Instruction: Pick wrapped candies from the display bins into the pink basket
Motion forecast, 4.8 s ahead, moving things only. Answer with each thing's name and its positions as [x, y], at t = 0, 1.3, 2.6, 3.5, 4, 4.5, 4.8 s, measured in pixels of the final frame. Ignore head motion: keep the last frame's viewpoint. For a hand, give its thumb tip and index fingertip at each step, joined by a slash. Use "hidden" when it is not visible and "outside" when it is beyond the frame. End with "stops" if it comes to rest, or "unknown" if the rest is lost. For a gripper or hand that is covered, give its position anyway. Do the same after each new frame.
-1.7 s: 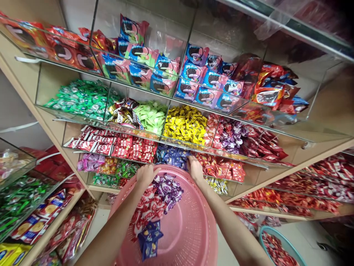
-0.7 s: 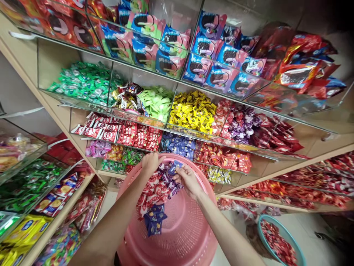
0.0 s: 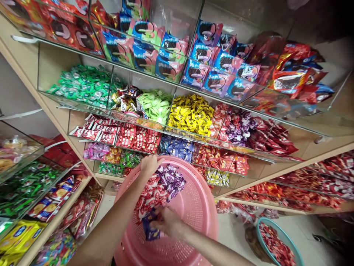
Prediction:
blue wrapped candy: hidden hidden hidden hidden [183, 155] [155, 216] hidden

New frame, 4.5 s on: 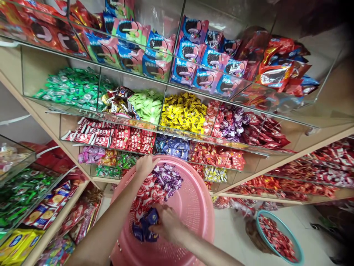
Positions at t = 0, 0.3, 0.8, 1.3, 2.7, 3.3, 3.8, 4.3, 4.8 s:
pink plastic basket: [162, 214] [163, 211] [161, 202] [160, 195] [164, 202] [165, 206] [165, 212] [163, 213] [165, 210]
blue wrapped candy: hidden hidden hidden [173, 151] [173, 171] [168, 173] [166, 183] [157, 213] hidden
right hand: [151, 230]/[152, 209] [143, 222]/[148, 202] [173, 151]/[172, 147] [171, 151]/[171, 148] [179, 171]/[179, 173] [169, 182]/[168, 183] [169, 189]/[169, 192] [158, 215]/[160, 204] [177, 160]/[177, 160]

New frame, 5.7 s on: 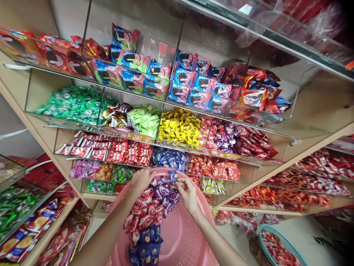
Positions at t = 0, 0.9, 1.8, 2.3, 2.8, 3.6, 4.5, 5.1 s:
pink plastic basket: [163, 227] [161, 235] [161, 235] [160, 234] [161, 235] [161, 237] [161, 236] [162, 231]
blue wrapped candy: [173, 176] [168, 230] [160, 231] [167, 233] [161, 229] [161, 234] [157, 233] hidden
right hand: [178, 182]/[177, 180] [175, 228]/[173, 222] [164, 232]/[164, 226] [171, 232]/[171, 227] [163, 222]/[168, 220] [166, 227]/[166, 225] [162, 239]/[162, 240] [181, 167]/[183, 164]

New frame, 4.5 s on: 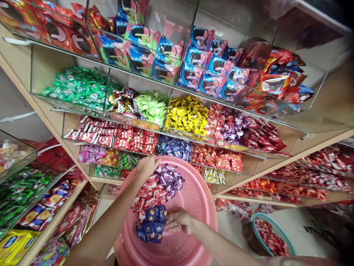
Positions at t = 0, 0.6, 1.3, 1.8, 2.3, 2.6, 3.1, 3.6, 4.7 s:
pink plastic basket: [165, 215] [166, 211] [165, 206] [168, 207] [165, 211] [165, 214] [165, 213] [166, 208] [166, 214]
blue wrapped candy: hidden hidden [190, 160] [189, 170] [181, 172] [166, 193] [149, 212] hidden hidden
right hand: [166, 218]/[166, 218] [186, 155]/[187, 153] [185, 157]/[190, 154] [187, 170]/[195, 163] [181, 174]/[187, 165] [171, 188]/[167, 181] [153, 214]/[153, 206] [164, 178]/[166, 185] unknown

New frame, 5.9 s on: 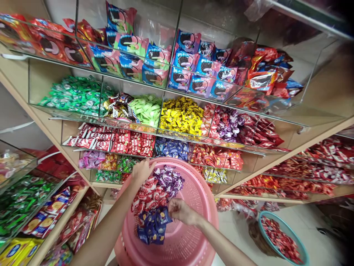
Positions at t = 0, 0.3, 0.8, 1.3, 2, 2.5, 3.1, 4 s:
pink plastic basket: [165, 216] [165, 216] [167, 212] [166, 205] [166, 207] [168, 211] [167, 214] [166, 208]
blue wrapped candy: hidden hidden hidden hidden [175, 161] [167, 172] [147, 217] hidden
right hand: [169, 217]/[171, 212] [170, 215]/[172, 210] [171, 185]/[174, 186] [177, 149]/[176, 152] [180, 158]/[178, 158] [173, 176]/[173, 175] [152, 217]/[151, 214] [179, 157]/[175, 156]

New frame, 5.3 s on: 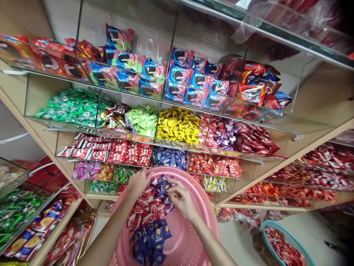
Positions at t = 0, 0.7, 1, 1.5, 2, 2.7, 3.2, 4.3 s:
blue wrapped candy: [163, 186] [147, 236] [146, 238] hidden hidden hidden hidden hidden
blue wrapped candy: hidden hidden hidden hidden hidden [179, 160] [152, 217] hidden
right hand: [169, 194]/[166, 194] [156, 245]/[148, 245] [157, 247]/[148, 249] outside [179, 165]/[179, 161] [181, 160]/[182, 157] [156, 218]/[149, 208] [168, 162]/[168, 167]

